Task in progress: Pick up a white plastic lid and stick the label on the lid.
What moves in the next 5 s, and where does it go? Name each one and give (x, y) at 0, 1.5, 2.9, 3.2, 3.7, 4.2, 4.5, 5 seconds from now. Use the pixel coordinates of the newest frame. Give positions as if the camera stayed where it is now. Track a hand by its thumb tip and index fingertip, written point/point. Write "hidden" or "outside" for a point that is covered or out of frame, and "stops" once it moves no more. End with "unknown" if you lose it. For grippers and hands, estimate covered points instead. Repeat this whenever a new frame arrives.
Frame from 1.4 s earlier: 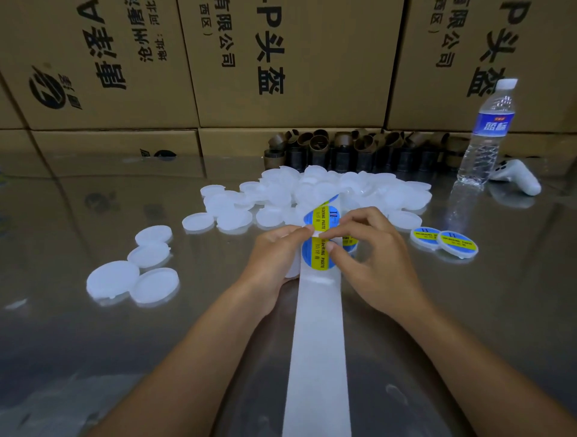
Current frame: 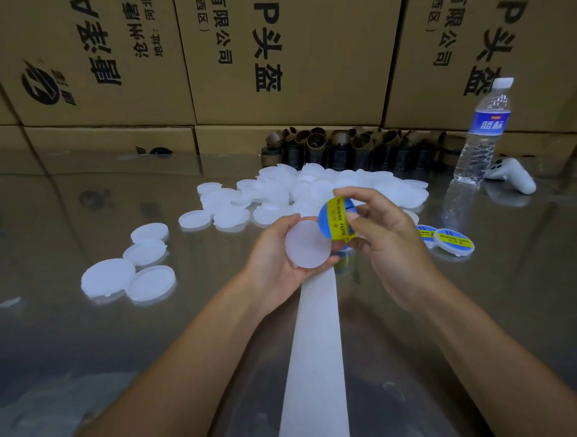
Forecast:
white plastic lid: (307, 244) (314, 251) (316, 244) (316, 236) (319, 229) (315, 218) (324, 216) (395, 211)
round blue and yellow label: (337, 219) (316, 251) (317, 245) (316, 237) (319, 229) (315, 218) (324, 216) (395, 211)
left hand: (301, 216)/(329, 220) (289, 204)/(341, 224) (319, 214)/(347, 223) (314, 205)/(339, 207) (323, 214)/(335, 221) (321, 223)/(326, 215) (326, 233)/(325, 215) (308, 231)/(308, 215)
right hand: (343, 212)/(330, 195) (325, 239)/(301, 228) (320, 225)/(329, 205) (324, 217)/(321, 232) (327, 220)/(324, 235) (322, 226)/(325, 202) (337, 223)/(337, 204) (413, 211)/(402, 202)

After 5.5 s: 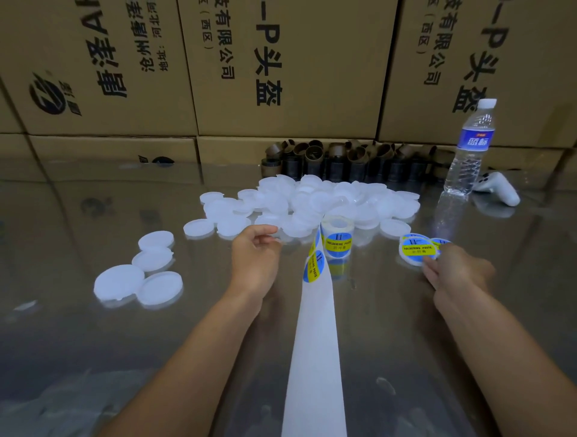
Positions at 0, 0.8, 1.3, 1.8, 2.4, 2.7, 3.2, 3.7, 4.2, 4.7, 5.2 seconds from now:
white plastic lid: (269, 222) (274, 231) (324, 231) (314, 243) (283, 245) (298, 265) (297, 257) (301, 263) (300, 265) (296, 263) (294, 259)
round blue and yellow label: (313, 266) (313, 266) (313, 266) (313, 266) (325, 254) (327, 240) (328, 247) (330, 250) (328, 253) (325, 258) (353, 246)
round blue and yellow label: hidden hidden hidden hidden (322, 231) (329, 221) (330, 219) (331, 221) (330, 226) (331, 225) (326, 224)
label roll with white backing strip: (316, 314) (316, 314) (316, 314) (316, 314) (339, 305) (342, 299) (333, 306) (333, 307) (331, 309) (324, 309) (331, 305)
left hand: (272, 238)/(277, 226) (265, 234)/(268, 238) (305, 215)/(322, 224) (326, 218)/(331, 221) (292, 226)/(296, 223) (308, 229)/(317, 249) (315, 236)/(318, 235) (316, 230)/(331, 240) (317, 234)/(332, 244) (314, 234)/(321, 241) (310, 233)/(313, 238)
right hand: (436, 253)/(433, 242) (393, 232)/(393, 213) (352, 224)/(345, 217) (319, 240)/(325, 241) (339, 252)/(336, 229) (337, 239)/(341, 221) (337, 247)/(339, 226) (332, 245)/(328, 224) (329, 248)/(327, 233) (339, 249)/(327, 243) (363, 233)/(358, 236)

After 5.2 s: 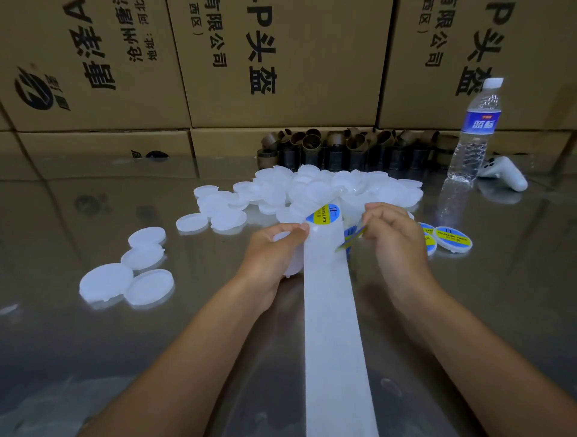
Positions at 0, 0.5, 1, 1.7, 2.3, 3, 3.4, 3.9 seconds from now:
white plastic lid: (290, 253) (275, 238) (309, 238) (318, 253) (320, 254) (320, 255) (321, 254) (323, 251)
round blue and yellow label: (352, 237) (361, 192) (358, 195) (321, 252) stops
round blue and yellow label: (324, 214) (310, 254) stops
label roll with white backing strip: (330, 302) (321, 314) stops
left hand: (307, 225)/(310, 230) (273, 209)/(277, 210) (303, 209)/(320, 217) (299, 204)/(347, 233) (298, 202)/(351, 236) (297, 201)/(340, 234) (297, 201)/(349, 232) (328, 217)/(340, 234)
right hand: (363, 223)/(358, 226) (356, 213)/(368, 193) (365, 200)/(366, 179) (327, 232)/(298, 231) (317, 241)/(294, 233) (318, 243)/(293, 234) (320, 243)/(299, 226) (320, 237)/(329, 202)

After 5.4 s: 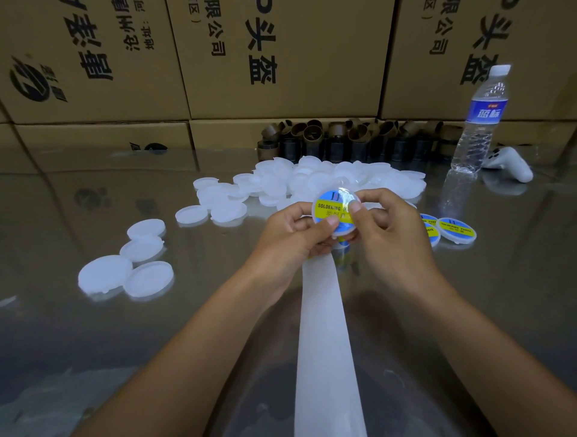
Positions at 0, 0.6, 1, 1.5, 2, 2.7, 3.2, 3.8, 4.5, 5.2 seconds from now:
white plastic lid: (336, 212) (331, 207) (385, 192) (436, 219) stops
white plastic lid: hidden hidden hidden hidden hidden (241, 205) (317, 198) (327, 215) (285, 221) (296, 246)
round blue and yellow label: (336, 212) (331, 207) (385, 192) (436, 217) stops
round blue and yellow label: hidden (312, 245) (312, 245) (312, 245) (312, 245) (312, 245) (312, 245) (312, 245) (312, 243) (326, 220)
label roll with white backing strip: (323, 306) (323, 306) (323, 306) (323, 306) (323, 306) (323, 306) (323, 306) (323, 306) (320, 297) (329, 287)
left hand: (335, 218)/(335, 213) (327, 216)/(329, 207) (315, 219)/(313, 212) (291, 222)/(292, 214) (270, 212)/(262, 196) (251, 209)/(237, 188) (347, 212)/(308, 154) (309, 202)/(315, 194) (286, 198)/(295, 190) (305, 210)/(316, 221)
right hand: (349, 198)/(347, 198) (344, 207)/(336, 186) (398, 195)/(394, 177) (441, 222)/(444, 219) (389, 222)/(379, 204) (373, 226)/(363, 210) (344, 194)/(339, 192) (338, 203)/(339, 193) (317, 239)/(324, 213) (333, 227)/(343, 202)

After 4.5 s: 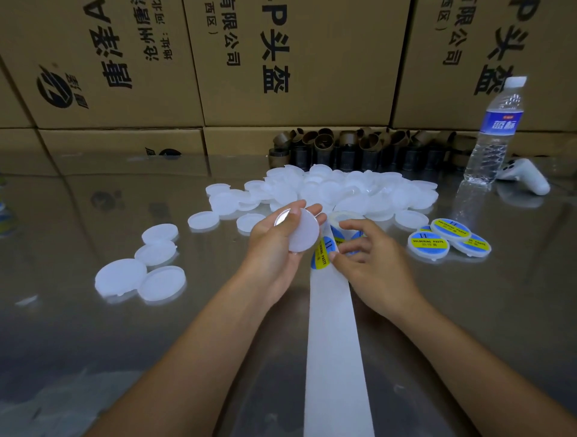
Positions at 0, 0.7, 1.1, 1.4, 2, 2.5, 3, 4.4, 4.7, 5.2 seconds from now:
white plastic lid: (297, 230) (306, 255) (303, 251) (308, 254) (309, 253) (302, 253) (288, 246) (328, 248) stops
round blue and yellow label: (323, 253) (338, 230) (336, 236) (341, 240) (341, 241) (331, 257) (366, 195) (333, 248) stops
label roll with white backing strip: (331, 308) (340, 298) (335, 302) (339, 304) (337, 308) (326, 310) (328, 307) (320, 318) stops
left hand: (298, 207)/(307, 200) (316, 219)/(326, 230) (325, 237)/(330, 229) (330, 238)/(336, 228) (332, 239)/(333, 226) (325, 226)/(329, 230) (298, 212)/(298, 224) (297, 196)/(341, 227) (297, 196)/(346, 222) (301, 196)/(352, 226)
right hand: (328, 249)/(335, 223) (344, 237)/(354, 212) (344, 236)/(348, 209) (342, 236)/(339, 212) (342, 236)/(341, 222) (326, 245)/(339, 253) (368, 203)/(372, 199) (333, 240)/(310, 230) (333, 240)/(309, 229) (334, 241)/(309, 225)

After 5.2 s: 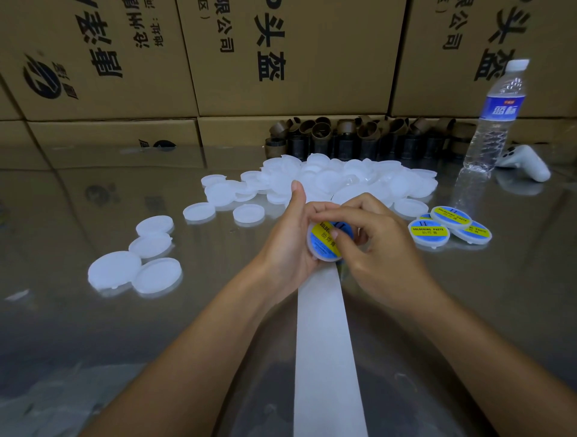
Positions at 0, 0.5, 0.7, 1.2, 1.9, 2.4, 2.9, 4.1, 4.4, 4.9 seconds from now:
white plastic lid: (329, 238) (331, 239) (329, 240) (328, 224) (336, 208) (345, 198) (383, 186) (471, 203) stops
white plastic lid: (249, 214) (249, 214) (249, 214) (249, 214) (249, 214) (249, 214) (249, 214) (254, 213) (274, 224) (337, 217)
round blue and yellow label: (330, 238) (331, 239) (329, 240) (329, 225) (336, 208) (346, 198) (383, 186) (473, 200) stops
left hand: (299, 184)/(352, 214) (304, 184)/(348, 216) (306, 186)/(345, 219) (331, 200)/(348, 197) (336, 204)/(338, 198) (346, 216)/(342, 195) (323, 210)/(323, 190) (255, 222)/(255, 218) (267, 223)/(273, 233) (317, 189)/(344, 204)
right hand: (333, 229)/(307, 213) (332, 230)/(328, 167) (328, 231)/(339, 162) (340, 202)/(351, 197) (341, 203)/(342, 202) (345, 201)/(353, 191) (389, 196)/(392, 167) (428, 207)/(436, 188) (425, 208)/(430, 188) (348, 203)/(342, 194)

